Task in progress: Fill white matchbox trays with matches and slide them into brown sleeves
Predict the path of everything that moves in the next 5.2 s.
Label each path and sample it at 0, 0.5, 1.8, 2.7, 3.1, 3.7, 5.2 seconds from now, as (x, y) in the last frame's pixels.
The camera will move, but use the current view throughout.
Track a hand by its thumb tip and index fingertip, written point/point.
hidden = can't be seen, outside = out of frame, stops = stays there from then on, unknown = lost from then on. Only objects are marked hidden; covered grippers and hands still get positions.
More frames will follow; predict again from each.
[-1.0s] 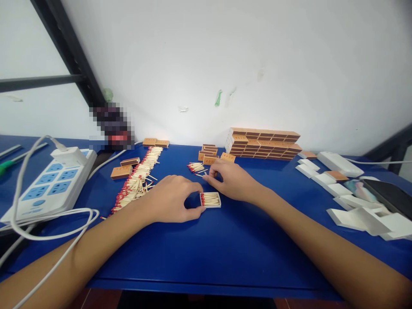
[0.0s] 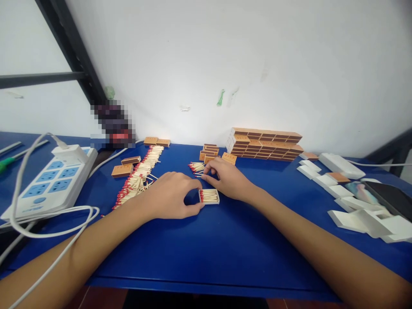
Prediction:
white matchbox tray: (209, 197) (205, 188) stops
red-tipped match: (200, 176) (207, 181) hidden hidden hidden hidden hidden
red-tipped match: hidden hidden hidden hidden (207, 173) (207, 173) (205, 183)
right hand: (203, 175)/(206, 176) (211, 180)/(216, 183) (207, 174)/(205, 176) (212, 176)/(215, 178) (213, 178)/(217, 181) (212, 176)/(217, 179) (211, 180)/(214, 183)

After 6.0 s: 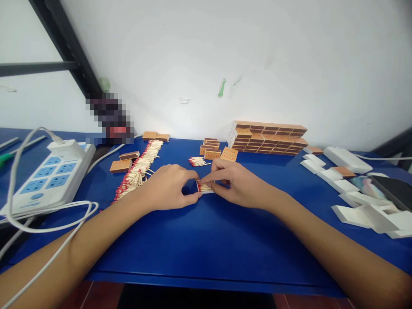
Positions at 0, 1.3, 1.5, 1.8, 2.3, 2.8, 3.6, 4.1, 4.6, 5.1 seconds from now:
white matchbox tray: (206, 186) (206, 186) (204, 178) (200, 172) (202, 172) (202, 172) (202, 164) (203, 167) (204, 164) hidden
brown matchbox sleeve: (212, 154) (210, 155) (217, 153) (224, 174) (220, 172) (219, 168) (222, 161) (220, 163) (219, 162) (208, 182)
left hand: (198, 192)/(195, 189) (199, 191)/(197, 187) (197, 185)/(195, 182) (196, 179)/(192, 173) (196, 180)/(193, 176) (195, 182)/(192, 177) (197, 175)/(198, 163) (199, 176)/(200, 166) (203, 171)/(202, 159) (209, 198)/(202, 177)
right hand: (210, 184)/(200, 188) (216, 156)/(218, 153) (222, 154)/(225, 152) (230, 174)/(230, 174) (222, 181)/(220, 171) (222, 179)/(219, 166) (224, 173)/(217, 159) (226, 175)/(217, 158) (224, 174)/(216, 157) (217, 194)/(203, 176)

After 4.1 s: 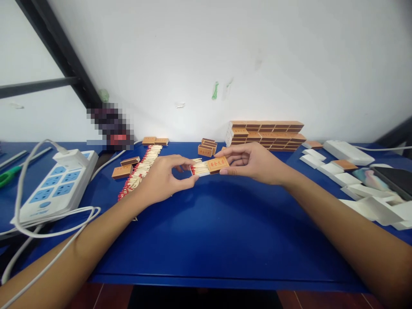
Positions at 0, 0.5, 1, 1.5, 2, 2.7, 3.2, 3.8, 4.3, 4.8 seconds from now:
brown matchbox sleeve: (217, 164) (215, 164) (205, 183) (209, 185) (271, 124) (255, 132) stops
pile of empty white trays: (375, 210) (375, 210) (375, 210) (375, 210) (375, 210) (375, 210) (375, 210) (376, 210) (355, 202) (299, 188)
left hand: (197, 178)/(198, 168) (200, 173)/(199, 161) (207, 199)/(200, 179) (210, 199)/(205, 181) (207, 182)/(203, 182) (197, 175)/(197, 176) (160, 148)/(168, 143) (185, 165)/(184, 160) (187, 169)/(187, 165) (189, 170)/(189, 168)
right hand: (222, 176)/(214, 160) (221, 175)/(213, 159) (213, 195)/(201, 177) (216, 199)/(201, 178) (270, 127)/(273, 122) (251, 131)/(255, 130) (219, 161)/(218, 163) (342, 174)/(345, 161) (318, 197)/(329, 175) (273, 189)/(286, 170)

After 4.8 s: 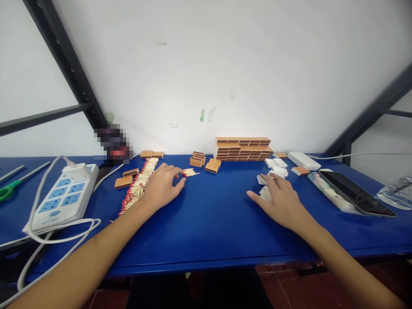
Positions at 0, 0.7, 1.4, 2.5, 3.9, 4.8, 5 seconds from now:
pile of empty white trays: (267, 188) (247, 177) (241, 171) stops
white matchbox tray: hidden hidden (238, 164) (194, 191) (192, 188) stops
left hand: (184, 178)/(184, 176) (187, 181)/(187, 180) (193, 188)/(195, 184) (193, 199)/(188, 193) (188, 195)/(185, 189) stops
right hand: (251, 191)/(260, 176) (242, 171)/(249, 172) (239, 164)/(238, 166) (199, 176)/(200, 178) (195, 183)/(196, 185) (193, 182)/(194, 184) (195, 176)/(191, 175)

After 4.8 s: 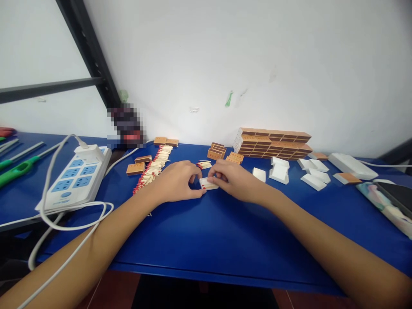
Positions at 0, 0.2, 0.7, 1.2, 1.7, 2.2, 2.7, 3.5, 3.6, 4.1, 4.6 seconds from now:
red-tipped match: hidden hidden (209, 173) (210, 172) (213, 175) (209, 182) hidden hidden hidden hidden hidden
red-tipped match: hidden hidden hidden hidden hidden hidden hidden hidden hidden (207, 172) (206, 181)
right hand: (211, 177)/(212, 179) (213, 170)/(208, 168) (214, 171)/(214, 172) (214, 172)/(216, 174) (219, 173)/(220, 176) (214, 181)/(215, 184) (212, 169)/(212, 170) (215, 169)/(215, 171) (213, 172)/(214, 175) (212, 171)/(212, 172) (211, 178)/(212, 180)

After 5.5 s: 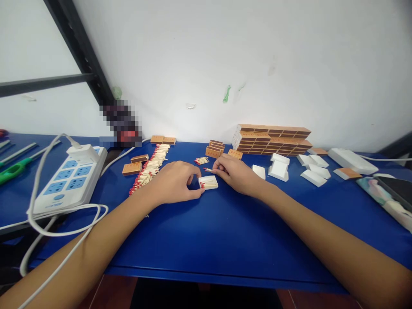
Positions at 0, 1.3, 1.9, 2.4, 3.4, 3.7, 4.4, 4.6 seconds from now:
red-tipped match: hidden hidden hidden hidden (205, 165) (205, 165) (207, 169) (204, 179)
right hand: (214, 170)/(215, 172) (211, 174)/(215, 176) (212, 181)/(217, 184) (217, 166)/(219, 166) (213, 170)/(215, 172) (208, 169)/(205, 167) (211, 169)/(213, 171) (207, 174)/(208, 176)

